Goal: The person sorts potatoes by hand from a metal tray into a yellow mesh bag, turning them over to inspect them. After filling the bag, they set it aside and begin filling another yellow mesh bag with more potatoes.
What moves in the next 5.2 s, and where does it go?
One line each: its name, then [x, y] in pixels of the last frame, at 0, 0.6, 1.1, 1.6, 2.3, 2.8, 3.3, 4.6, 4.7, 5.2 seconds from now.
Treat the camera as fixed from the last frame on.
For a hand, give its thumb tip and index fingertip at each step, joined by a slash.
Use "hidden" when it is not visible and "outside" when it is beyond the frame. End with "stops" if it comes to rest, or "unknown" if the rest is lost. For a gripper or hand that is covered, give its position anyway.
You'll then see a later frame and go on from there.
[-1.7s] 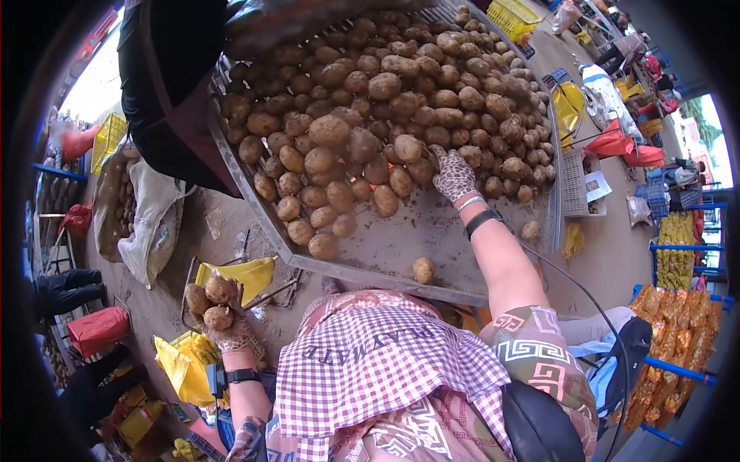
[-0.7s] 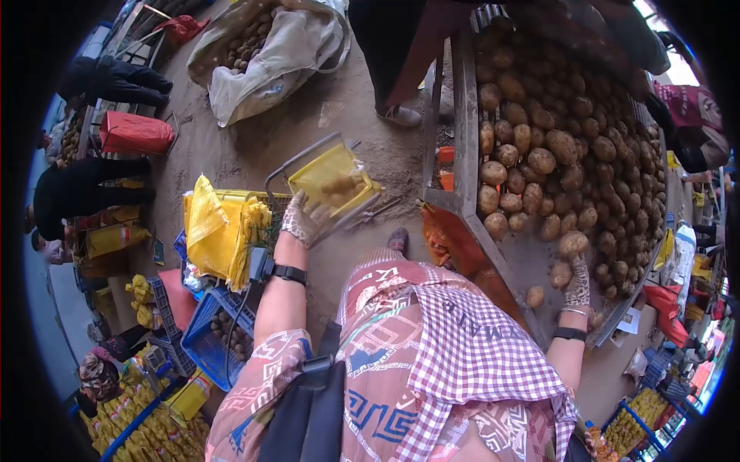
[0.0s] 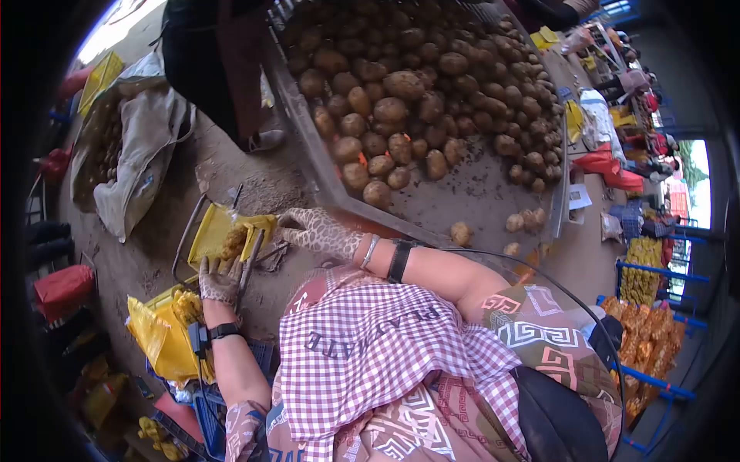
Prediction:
pale potato: [515, 222] [515, 222] [498, 186] [452, 200] [458, 192] [431, 220] [234, 271] hidden hidden hidden
muddy round potato: hidden hidden [540, 162] [526, 156] [482, 175] [486, 200] [244, 232] hidden hidden hidden
brown potato: hidden hidden hidden [507, 146] [474, 153] [440, 185] [215, 238] hidden hidden hidden
brown potato: hidden hidden hidden hidden hidden [492, 122] [451, 149] hidden hidden hidden
left hand: [203, 256]/[219, 253] [206, 212]/[213, 211] [490, 178]/[479, 178] [485, 177]/[479, 172] [481, 150]/[483, 161] [436, 170]/[459, 188] [200, 250]/[223, 226] [198, 255]/[214, 254] [198, 248]/[212, 243] [399, 102]/[394, 69]
right hand: [285, 237]/[282, 222] [527, 222]/[542, 216] [510, 191]/[521, 178] [525, 154]/[527, 145] [481, 170]/[481, 149] [477, 212]/[479, 172] [445, 147]/[452, 139] [407, 172]/[410, 164] [435, 148]/[444, 141] [472, 138]/[455, 133]

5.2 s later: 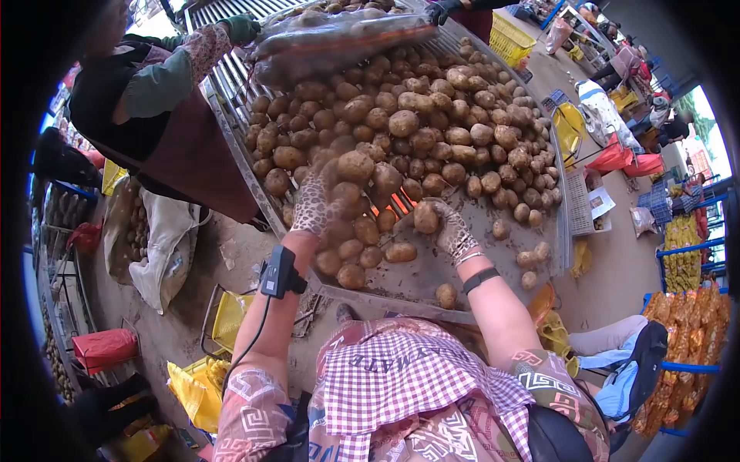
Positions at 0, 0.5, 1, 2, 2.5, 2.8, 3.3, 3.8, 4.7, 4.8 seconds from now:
large oval potato: [355, 167] [343, 203] [315, 277] [229, 364] [233, 349] [232, 313] hidden hidden hidden hidden
pair of brown potatoes: [427, 217] [379, 177] [370, 250] hidden hidden hidden hidden hidden hidden hidden
large round potato: hidden hidden hidden hidden hidden [345, 196] [345, 196] [345, 196] [342, 199] [330, 212]
small round potato: hidden hidden hidden hidden hidden hidden [341, 247] [349, 245] [336, 235] [325, 254]
left hand: [342, 191]/[330, 160] [328, 189]/[344, 178] [275, 263]/[306, 246] [205, 360]/[211, 352] [215, 346]/[215, 339] [231, 357]/[235, 351] [279, 296]/[270, 276] [348, 236]/[346, 214] [340, 208]/[337, 187] [303, 221]/[331, 202]
right hand: [432, 200]/[419, 196] [376, 193]/[391, 166] [374, 250]/[352, 227] [230, 381]/[216, 348] [223, 367]/[224, 341] [231, 331]/[231, 313] [442, 244]/[451, 234] [455, 223]/[463, 195] [426, 228]/[428, 197] [424, 229]/[427, 197]

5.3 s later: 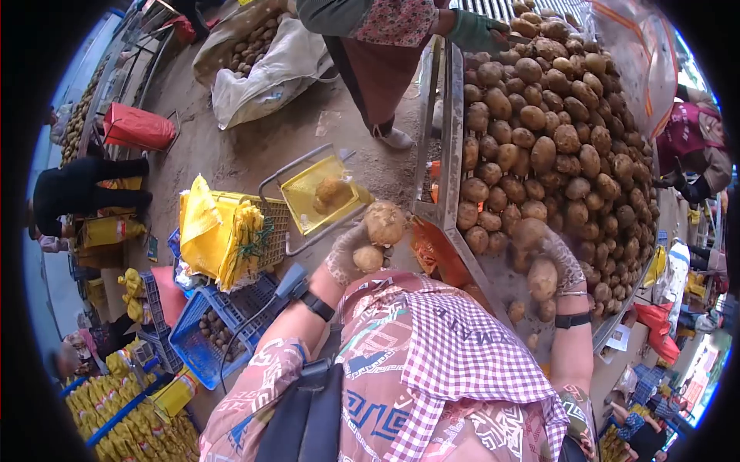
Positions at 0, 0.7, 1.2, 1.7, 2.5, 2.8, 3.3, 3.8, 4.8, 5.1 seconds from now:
yellow mesh bag: [324, 194] [324, 194] [329, 195] [324, 194] [328, 192] [328, 192] [328, 192] [328, 192] [338, 204] [339, 210]
metal bag stand: [310, 199] [310, 199] [310, 199] [310, 199] [310, 199] [310, 199] [310, 199] [310, 199] [320, 205] [324, 209]
brown oval potato: hidden hidden hidden hidden [540, 256] [542, 261] [453, 287] [366, 244] hidden hidden
round brown potato: hidden hidden hidden hidden [551, 311] [551, 311] [552, 308] [434, 254] hidden hidden
left hand: [360, 221]/[388, 218] [290, 213]/[293, 212] [306, 202]/[307, 207] [306, 202]/[306, 208] [305, 206]/[294, 216] [494, 252]/[493, 262] [470, 264]/[472, 283] [360, 219]/[379, 225] [303, 212]/[306, 224] [314, 213]/[315, 210]
right hand: [541, 241]/[528, 221] [346, 203]/[348, 204] [391, 269]/[390, 270] [300, 289]/[300, 280] [534, 274]/[554, 263] [545, 267]/[555, 266] [545, 305]/[558, 305] [467, 251]/[437, 231] [293, 261]/[299, 257] [292, 252]/[298, 247]

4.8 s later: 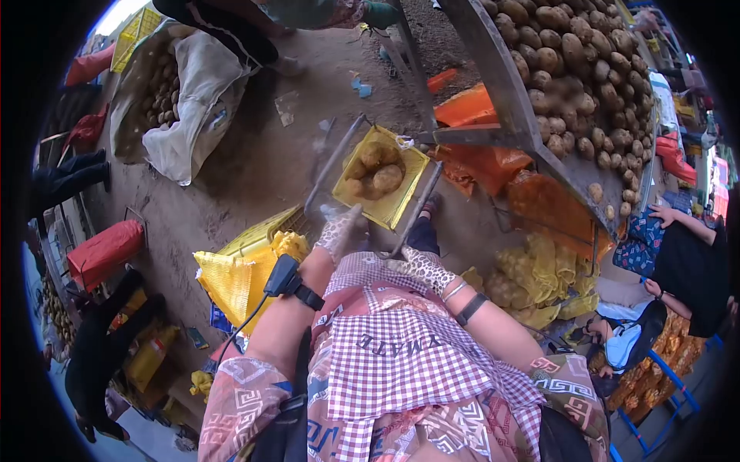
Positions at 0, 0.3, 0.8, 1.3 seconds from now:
yellow mesh bag: [379, 176] [374, 181] [359, 169] [331, 167]
left hand: [357, 207]/[364, 216] [359, 199]/[354, 196] [345, 196]/[351, 200] [330, 200]/[340, 209]
right hand: [390, 264]/[388, 255] [368, 254]/[369, 246] [381, 264]/[391, 264] [363, 205]/[383, 204]

